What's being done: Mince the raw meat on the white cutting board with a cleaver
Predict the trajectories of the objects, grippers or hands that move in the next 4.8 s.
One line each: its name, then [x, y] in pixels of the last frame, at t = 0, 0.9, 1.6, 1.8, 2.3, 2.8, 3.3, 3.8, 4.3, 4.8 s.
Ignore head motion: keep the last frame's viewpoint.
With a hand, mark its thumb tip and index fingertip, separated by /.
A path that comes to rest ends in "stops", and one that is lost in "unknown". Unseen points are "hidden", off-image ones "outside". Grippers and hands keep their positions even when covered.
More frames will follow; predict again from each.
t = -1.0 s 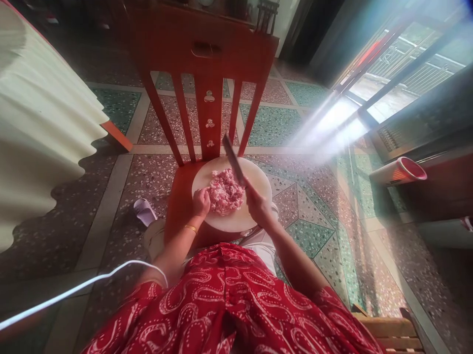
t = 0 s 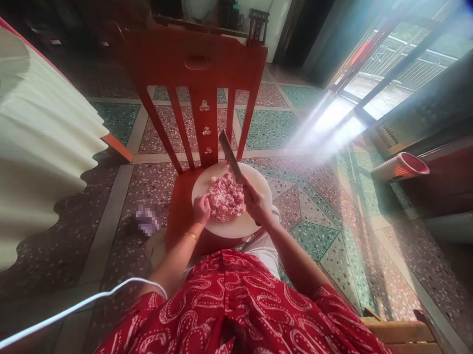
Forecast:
metal cleaver with dark handle: [231, 157] [238, 149] [233, 184] [245, 142] [239, 142] [239, 147] [244, 148] [234, 169] [234, 182] [228, 187]
right hand: [244, 193]/[241, 179] [249, 190]/[249, 176] [248, 216]/[246, 199] [255, 205]/[256, 190] [250, 195]/[250, 188] [249, 198]/[249, 193] [251, 194]/[251, 193] [247, 195]/[247, 194] [245, 201]/[246, 201] [242, 204]/[242, 205]

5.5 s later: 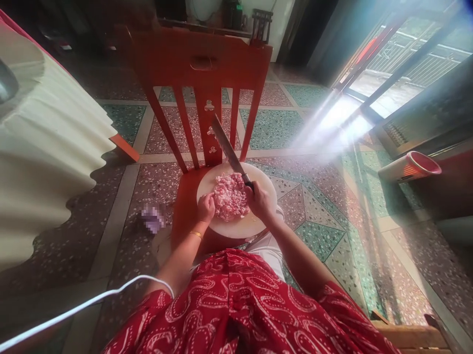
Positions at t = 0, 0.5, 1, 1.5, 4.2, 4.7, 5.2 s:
metal cleaver with dark handle: [227, 146] [228, 142] [224, 164] [230, 183] [234, 188] [232, 183] [261, 113]
left hand: [210, 198]/[214, 195] [210, 198]/[214, 195] [210, 198]/[214, 195] [210, 198]/[214, 195] [207, 199]/[211, 196] [213, 198]/[214, 194] [229, 199]/[234, 195]
right hand: [245, 189]/[245, 188] [243, 188]/[243, 187] [241, 194]/[242, 194] [245, 200]/[247, 197] [247, 213]/[244, 201] [249, 209]/[245, 198] [268, 189]/[272, 168]

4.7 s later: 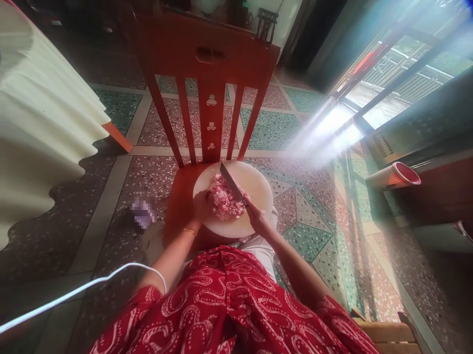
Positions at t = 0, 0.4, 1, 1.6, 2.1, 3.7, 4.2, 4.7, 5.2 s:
metal cleaver with dark handle: [231, 181] [267, 112] [233, 145] [229, 162] [224, 194] [179, 228] [193, 210] [214, 189] [193, 151]
pile of minced raw meat: [226, 198] [233, 196] [227, 198] [227, 198] [232, 192] [200, 193] stops
round white cutting board: [233, 199] [233, 199] [233, 199] [233, 199] [233, 196] [208, 196] stops
left hand: [209, 194]/[211, 191] [226, 196]/[231, 193] [208, 202]/[212, 198] [211, 206]/[211, 201] [224, 211]/[217, 196] [143, 216]/[157, 213] [169, 191]/[171, 188] unknown
right hand: [246, 208]/[243, 197] [268, 189]/[274, 168] [247, 206]/[244, 190] [244, 208]/[240, 195] unknown

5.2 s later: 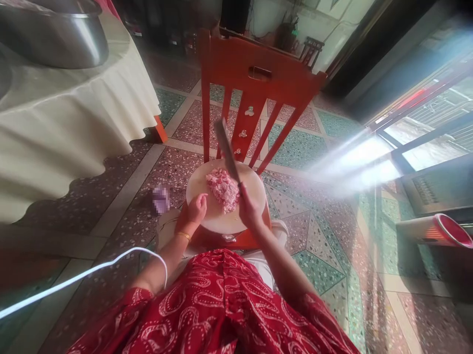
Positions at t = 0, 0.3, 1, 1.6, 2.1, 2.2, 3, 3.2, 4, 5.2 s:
metal cleaver with dark handle: [226, 151] [228, 177] [227, 163] [221, 145] [237, 148] [226, 184] [243, 141] [228, 188] [226, 180] [251, 172]
left hand: [203, 198]/[207, 195] [205, 199]/[208, 197] [206, 200]/[210, 198] [206, 200]/[209, 198] [207, 200]/[210, 199] [206, 200]/[210, 199] [207, 200]/[210, 199] [207, 201]/[210, 199] [207, 201]/[210, 199] [208, 172]/[211, 172]
right hand: [240, 200]/[240, 185] [244, 209]/[241, 196] [241, 202]/[240, 186] [234, 196]/[232, 182] [244, 200]/[243, 186] [240, 206]/[238, 194] [250, 200]/[249, 185] [242, 209]/[240, 197] [242, 211]/[240, 198] [260, 207]/[264, 197]

